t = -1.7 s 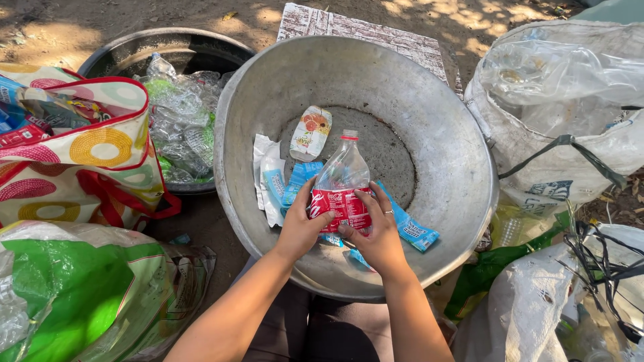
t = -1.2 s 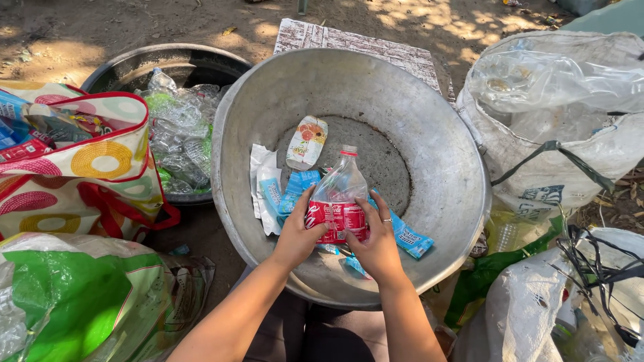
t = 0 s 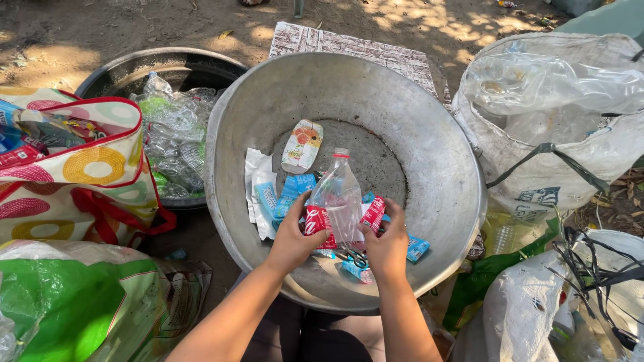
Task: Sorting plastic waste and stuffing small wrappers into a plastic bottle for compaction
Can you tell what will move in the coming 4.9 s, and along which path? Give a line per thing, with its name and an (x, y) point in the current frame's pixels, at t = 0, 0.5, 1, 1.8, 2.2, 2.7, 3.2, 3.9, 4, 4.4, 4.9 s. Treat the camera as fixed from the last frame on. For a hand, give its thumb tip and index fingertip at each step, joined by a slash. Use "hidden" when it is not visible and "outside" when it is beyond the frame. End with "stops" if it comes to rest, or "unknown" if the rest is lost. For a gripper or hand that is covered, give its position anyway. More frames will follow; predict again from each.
right hand: (360, 225)/(389, 199) (372, 219)/(377, 220) (378, 220)/(380, 224) (366, 219)/(373, 222) (374, 217)/(379, 222) (376, 214)/(379, 222) (373, 216)/(380, 223) (375, 214)/(381, 222) (374, 214)/(382, 223) (375, 215)/(382, 223) (369, 214)/(379, 221)

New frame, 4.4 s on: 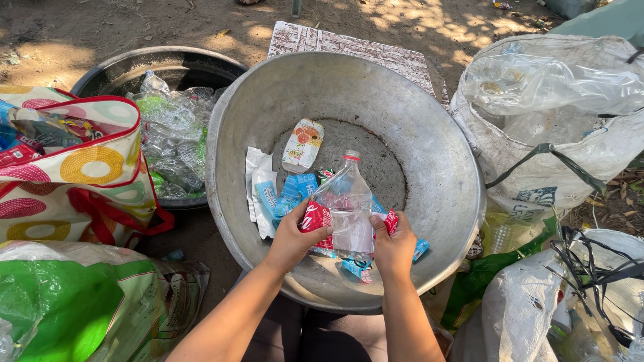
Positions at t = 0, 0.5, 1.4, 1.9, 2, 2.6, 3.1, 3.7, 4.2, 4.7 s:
clear plastic Coca-Cola bottle: (343, 205) (342, 205) (345, 203) (347, 205) (347, 204) (348, 204) (346, 192) (340, 193) (328, 192) (342, 197)
red Coca-Cola bottle label: (346, 227) (346, 228) (347, 226) (347, 228) (347, 228) (348, 228) (353, 214) (361, 215) (361, 215) (367, 224)
left hand: (334, 231)/(311, 199) (336, 231)/(311, 199) (334, 231)/(313, 196) (331, 230)/(315, 197) (332, 230)/(315, 197) (333, 233)/(318, 198) (327, 218)/(315, 191) (342, 220)/(332, 198) (356, 243)/(339, 204) (343, 240)/(326, 205)
right hand: (375, 216)/(381, 224) (369, 215)/(379, 222) (373, 216)/(378, 224) (379, 214)/(380, 224) (380, 215)/(381, 225) (381, 216)/(382, 225) (395, 209)/(389, 209) (375, 216)/(384, 210) (352, 226)/(360, 230) (367, 222)/(374, 215)

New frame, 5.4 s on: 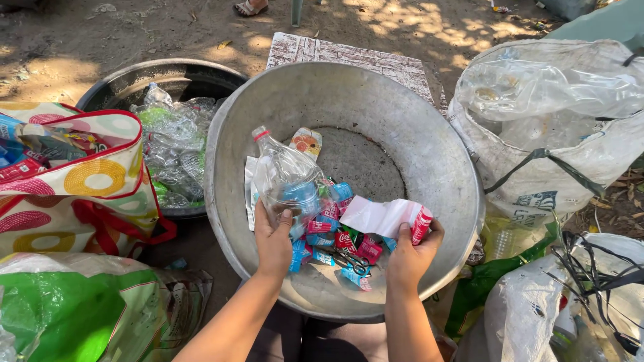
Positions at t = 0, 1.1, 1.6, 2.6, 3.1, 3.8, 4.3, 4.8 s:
clear plastic Coca-Cola bottle: (287, 176) (355, 207) (351, 211) (284, 206) (146, 135) hidden hidden hidden
red Coca-Cola bottle label: (387, 217) (362, 194) stops
white and green coconut water bottle: hidden hidden hidden hidden hidden (575, 305) (575, 305) (549, 292)
left hand: (286, 211)/(269, 189) (340, 233)/(335, 208) (331, 222)/(332, 216) (248, 234)/(243, 197) (143, 156)/(126, 140) (320, 256)/(321, 236) (450, 320)/(467, 302) (534, 336)/(562, 318)
right hand: (405, 225)/(430, 222) (383, 224)/(387, 205) (373, 231)/(379, 207) (329, 205)/(327, 189) (261, 148)/(265, 124) (382, 299)/(386, 273) (482, 322)/(489, 303) (549, 301)/(557, 295)

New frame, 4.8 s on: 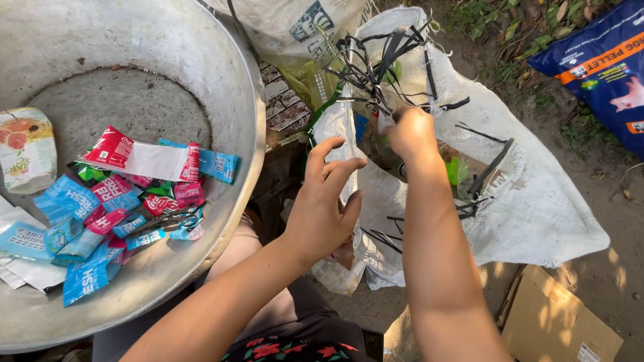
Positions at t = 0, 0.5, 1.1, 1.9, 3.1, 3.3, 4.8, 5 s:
white and green coconut water bottle: (388, 121) (389, 106) (392, 162) (78, 196) (58, 190) (68, 194) (14, 205) (15, 203)
black-handled scissors: (169, 219) (169, 219) (169, 219) (169, 219) (160, 178) (167, 175) (130, 273) (127, 267)
left hand: (357, 192)/(363, 162) (338, 198)/(342, 172) (327, 210)/(310, 155) (68, 226)/(77, 214) (57, 228)/(41, 211) (77, 227)/(55, 215) (27, 241)/outside (30, 238)/outside
right hand: (391, 128)/(394, 118) (394, 121)/(399, 121) (428, 156)/(432, 136) (223, 199)/(220, 193) (196, 194)/(210, 179) (194, 191)/(201, 177) (183, 277)/(195, 274) (188, 273)/(196, 275)

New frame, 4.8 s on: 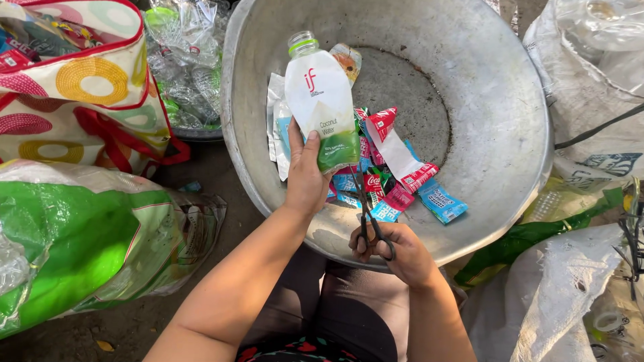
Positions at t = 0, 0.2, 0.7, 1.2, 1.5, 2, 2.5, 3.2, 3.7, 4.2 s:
white and green coconut water bottle: (321, 105) (324, 104) (322, 105) (325, 104) (326, 106) (326, 104) (318, 100) (323, 100) (325, 100) (334, 104)
black-handled scissors: (367, 213) (365, 207) (365, 202) (366, 201) (366, 202) (367, 204) (365, 204) (366, 201) (365, 202) (375, 202)
left hand: (311, 131)/(295, 109) (314, 132)/(297, 111) (336, 140)/(302, 110) (344, 143)/(305, 109) (346, 145)/(306, 109) (350, 148)/(306, 109) (316, 133)/(291, 108) (339, 143)/(296, 106) (317, 137)/(295, 106) (324, 148)/(302, 107)
right hand: (379, 245)/(368, 246) (381, 245)/(366, 246) (375, 240)/(363, 244) (372, 235)/(363, 240) (374, 236)/(364, 242) (378, 237)/(369, 247) (382, 233)/(373, 243) (384, 231)/(375, 244) (383, 230)/(376, 244) (405, 222)/(390, 245)

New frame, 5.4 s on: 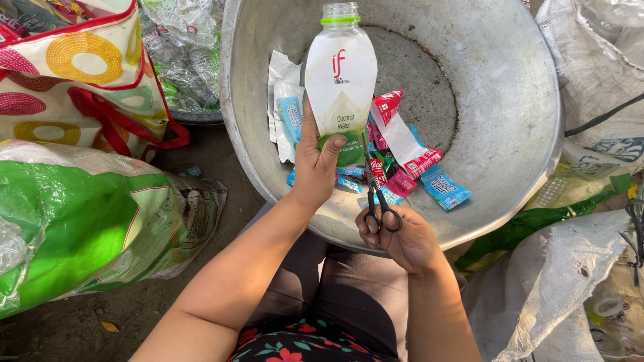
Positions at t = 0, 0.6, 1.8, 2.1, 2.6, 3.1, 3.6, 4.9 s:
white and green coconut water bottle: (341, 87) (343, 89) (347, 89) (347, 89) (346, 90) (351, 90) (347, 91) (352, 95)
left hand: (343, 132)/(308, 87) (344, 139)/(310, 95) (349, 140)/(315, 92) (350, 137)/(317, 94) (346, 134)/(317, 93) (329, 131)/(317, 95) (336, 133)/(317, 96) (342, 138)/(323, 98)
right hand: (390, 212)/(376, 228) (401, 207)/(379, 225) (409, 200)/(385, 220) (391, 207)/(375, 218) (398, 206)/(384, 226) (407, 206)/(392, 230) (393, 209)/(374, 225) (387, 209)/(375, 225)

